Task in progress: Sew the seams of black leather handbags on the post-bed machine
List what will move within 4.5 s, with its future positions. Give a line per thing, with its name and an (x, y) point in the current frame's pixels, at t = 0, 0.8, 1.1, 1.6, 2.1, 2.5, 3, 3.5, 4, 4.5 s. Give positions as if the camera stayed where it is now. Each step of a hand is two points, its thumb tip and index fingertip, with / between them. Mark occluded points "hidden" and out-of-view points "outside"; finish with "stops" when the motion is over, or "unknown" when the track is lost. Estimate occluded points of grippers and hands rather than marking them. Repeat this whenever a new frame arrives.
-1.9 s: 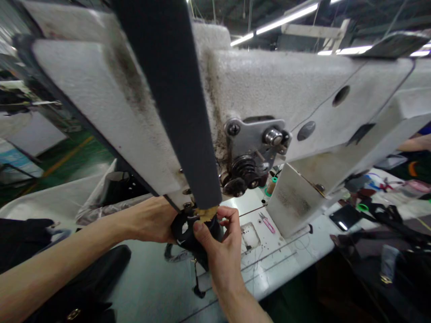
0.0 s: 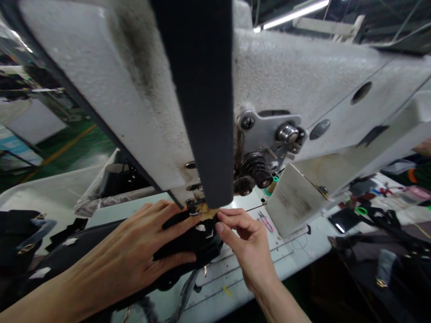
black leather handbag: (114, 251) (103, 268) (112, 264) (108, 266) (102, 273) (102, 270) (104, 268) (106, 264) (107, 259) (110, 254)
left hand: (190, 251)/(207, 218) (189, 252)/(204, 216) (186, 252)/(203, 220) (176, 249)/(201, 231) (176, 247)/(202, 231) (176, 248)/(203, 235) (178, 247)/(206, 236) (178, 249)/(207, 234) (177, 247)/(208, 234) (182, 243)/(212, 228)
right hand: (218, 225)/(219, 219) (208, 242)/(218, 217) (204, 233)/(216, 219) (211, 238)/(218, 218) (213, 240)/(216, 218) (208, 237)/(217, 217) (213, 236)/(222, 218) (212, 242)/(221, 220) (215, 243)/(216, 221) (213, 239)/(213, 222)

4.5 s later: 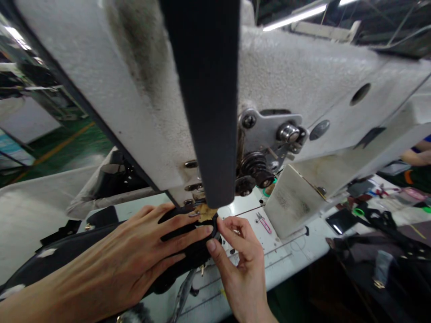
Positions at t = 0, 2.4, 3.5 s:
black leather handbag: (104, 256) (107, 265) (112, 272)
left hand: (180, 244)/(210, 229) (181, 235)/(207, 223) (182, 239)/(202, 220)
right hand: (212, 240)/(211, 223) (211, 231)/(218, 219) (214, 226)/(210, 221)

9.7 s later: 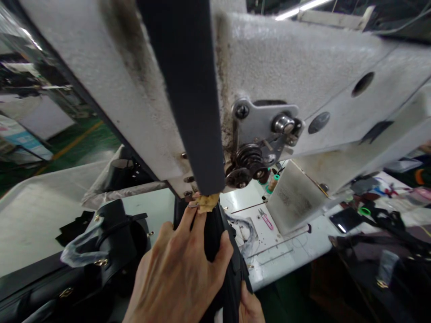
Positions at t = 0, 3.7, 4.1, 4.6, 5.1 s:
black leather handbag: (212, 265) hidden (190, 270) (184, 294) (195, 280)
pink thread snips: (267, 222) (265, 220) (262, 218) (246, 202) (221, 235)

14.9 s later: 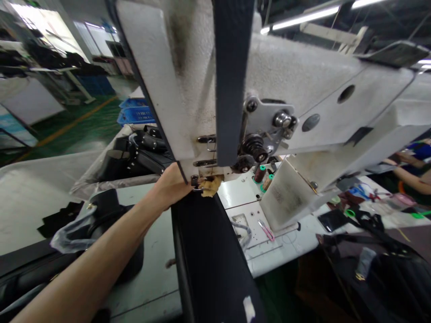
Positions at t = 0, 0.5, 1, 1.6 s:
black leather handbag: hidden (206, 260) (208, 262) (207, 245)

